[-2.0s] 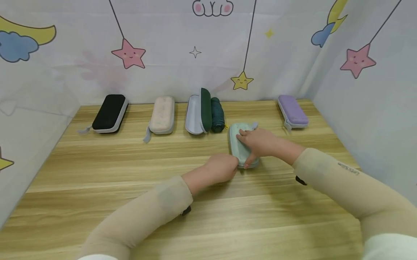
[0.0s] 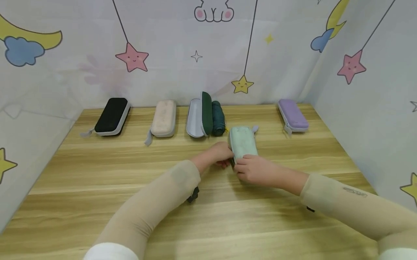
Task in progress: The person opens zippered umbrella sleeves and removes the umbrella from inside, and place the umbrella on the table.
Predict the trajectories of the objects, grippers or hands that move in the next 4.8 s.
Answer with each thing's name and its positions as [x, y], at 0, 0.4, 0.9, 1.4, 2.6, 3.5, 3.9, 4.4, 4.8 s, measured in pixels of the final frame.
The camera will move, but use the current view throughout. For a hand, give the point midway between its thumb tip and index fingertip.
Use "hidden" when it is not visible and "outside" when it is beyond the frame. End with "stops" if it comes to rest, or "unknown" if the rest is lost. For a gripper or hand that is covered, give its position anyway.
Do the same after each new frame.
left hand: [228, 157] [226, 158] [223, 160] [222, 163] [220, 165] [221, 164] stops
right hand: [237, 174] [254, 176] [253, 179] [259, 169] [250, 143] [227, 164] [234, 159] [246, 160] [235, 154]

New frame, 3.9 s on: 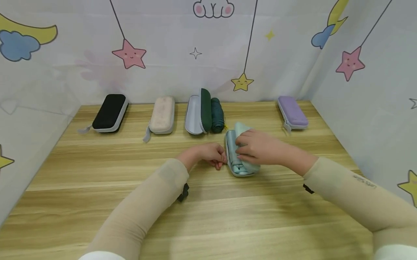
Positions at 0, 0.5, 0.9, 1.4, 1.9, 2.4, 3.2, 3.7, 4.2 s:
light blue folded umbrella: [236, 153] [236, 153] [240, 153] [240, 154] [241, 147] [264, 126] [276, 144] [269, 149] [267, 147]
left hand: [221, 161] [222, 162] [223, 164] [223, 164] [223, 161] [223, 158] [220, 157] [222, 157] [228, 168]
right hand: [234, 156] [245, 157] [234, 151] [231, 145] [232, 137] [258, 119] [270, 135] [263, 142] [265, 161]

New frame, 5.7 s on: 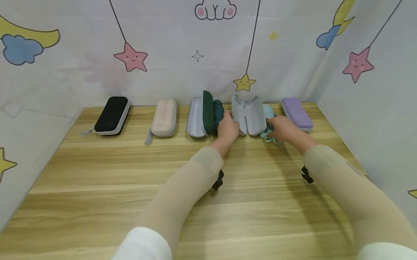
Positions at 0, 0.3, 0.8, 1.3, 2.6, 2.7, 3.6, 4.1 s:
purple zippered case: [297, 114] [297, 114] [297, 114] [294, 115] [296, 132] [295, 134] [292, 141] [289, 145]
left hand: [231, 117] [230, 117] [232, 122] [240, 136] [241, 158] [240, 158] [231, 162] [231, 165]
right hand: [262, 128] [263, 124] [269, 123] [289, 125] [289, 142] [288, 144] [288, 143] [282, 145]

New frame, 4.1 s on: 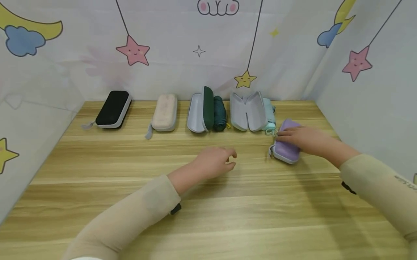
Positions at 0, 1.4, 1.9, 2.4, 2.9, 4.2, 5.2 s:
purple zippered case: [288, 142] [249, 159] [248, 159] [245, 161] [244, 158] [244, 157] [241, 161]
left hand: [231, 160] [215, 158] [220, 152] [219, 157] [211, 160] [209, 157] [216, 164]
right hand: [281, 141] [239, 158] [236, 158] [235, 160] [234, 157] [243, 159] [234, 160]

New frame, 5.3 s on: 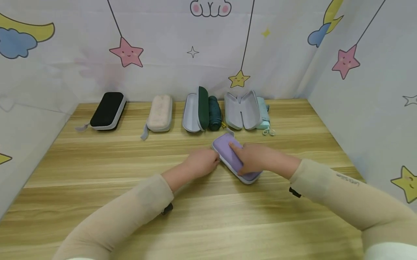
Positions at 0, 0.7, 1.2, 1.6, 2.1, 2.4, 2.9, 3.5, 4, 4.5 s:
purple zippered case: [237, 158] [232, 160] [228, 160] [226, 156] [225, 155] [225, 154] [225, 154] [227, 155] [226, 156] [220, 158]
left hand: [213, 163] [212, 163] [208, 166] [207, 177] [212, 184] [205, 173] [209, 160] [209, 162] [208, 162] [204, 162]
right hand: [229, 158] [228, 164] [227, 166] [222, 162] [217, 171] [215, 178] [214, 179] [220, 185] [224, 183] [238, 177]

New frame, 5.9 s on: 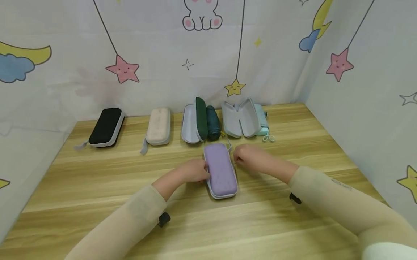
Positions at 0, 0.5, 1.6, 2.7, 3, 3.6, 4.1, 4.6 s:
purple zippered case: [220, 170] [222, 172] [222, 170] [228, 168] [231, 167] stops
right hand: [234, 161] [231, 157] [209, 157] [229, 157] [233, 158] [221, 161] [215, 161] [215, 159]

